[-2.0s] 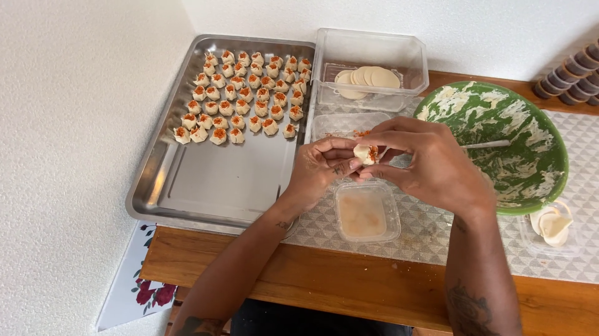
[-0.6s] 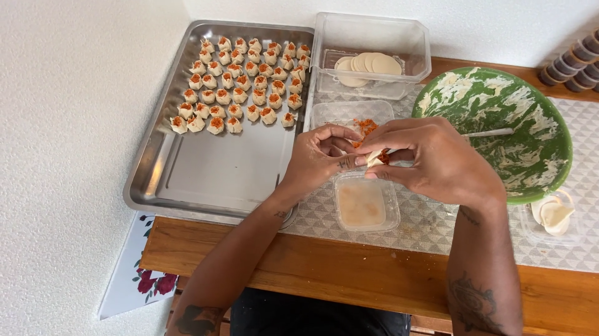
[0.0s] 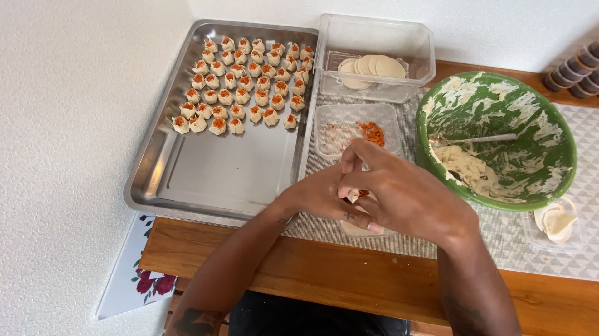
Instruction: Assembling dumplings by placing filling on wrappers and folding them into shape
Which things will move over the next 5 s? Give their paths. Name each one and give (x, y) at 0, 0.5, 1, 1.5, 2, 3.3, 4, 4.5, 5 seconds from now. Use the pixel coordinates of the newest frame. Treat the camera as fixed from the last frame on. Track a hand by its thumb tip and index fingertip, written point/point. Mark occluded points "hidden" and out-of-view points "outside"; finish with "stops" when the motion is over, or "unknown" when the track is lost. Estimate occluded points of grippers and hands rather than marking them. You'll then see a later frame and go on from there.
dumpling with orange topping: (358, 194) (354, 170) (348, 172) (347, 172) (342, 169) (363, 158) (384, 171) (364, 165) (266, 156)
left hand: (378, 227)/(379, 210) (386, 190)/(383, 185) (371, 186)/(366, 188) (363, 182)/(375, 178) (361, 178)/(373, 178) (380, 191)/(375, 122) (372, 181)/(379, 139) (347, 172)/(350, 145) (271, 156)/(275, 131)
right hand: (354, 207)/(342, 199) (374, 180)/(359, 150) (355, 182)/(350, 165) (354, 175)/(357, 167) (351, 175)/(351, 166) (374, 167)/(363, 147) (378, 188)/(362, 170) (360, 178)/(348, 155) (292, 162)/(276, 152)

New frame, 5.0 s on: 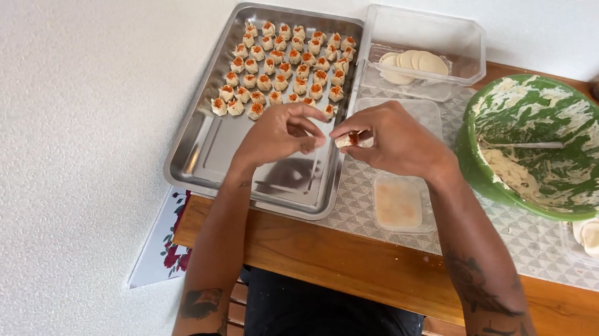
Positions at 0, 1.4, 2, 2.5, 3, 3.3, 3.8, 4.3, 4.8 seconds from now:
dumpling with orange topping: (349, 140) (284, 111) (284, 110) (290, 111) stops
dumpling with orange topping: (329, 111) (329, 111) (329, 111) (329, 111) (329, 111) (329, 111) (329, 111) (332, 111) (337, 93)
left hand: (323, 143)/(327, 119) (264, 128)/(268, 121) (270, 131)/(272, 119) (272, 133)/(285, 109) (271, 128)/(281, 108) (246, 90)/(237, 70) (298, 101)/(299, 91) (336, 120)/(329, 104) (339, 102)/(336, 86)
right hand: (346, 151)/(331, 140) (291, 123)/(282, 118) (289, 118)/(274, 96) (305, 125)/(306, 121) (310, 108)/(304, 104) (365, 83)/(362, 75) (403, 214)/(414, 215) (401, 209)/(405, 205) (401, 198)/(405, 194)

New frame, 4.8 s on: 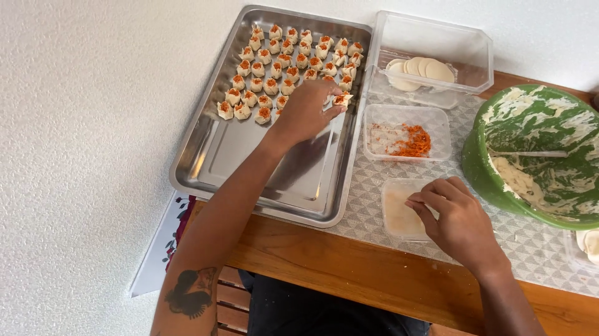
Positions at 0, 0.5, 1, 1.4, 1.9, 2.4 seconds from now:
dumpling with orange topping: (343, 100) (367, 138) (362, 143) (367, 152) (368, 152) (359, 141)
left hand: (345, 109)/(342, 93) (364, 154)/(366, 137) (362, 158)/(365, 145) (369, 167)/(370, 146) (369, 169)/(371, 147) (367, 154)/(365, 139)
right hand: (410, 205)/(413, 201) (406, 154)/(389, 139) (399, 154)/(376, 144) (381, 155)/(382, 137) (391, 138)/(379, 138) (389, 155)/(380, 137)

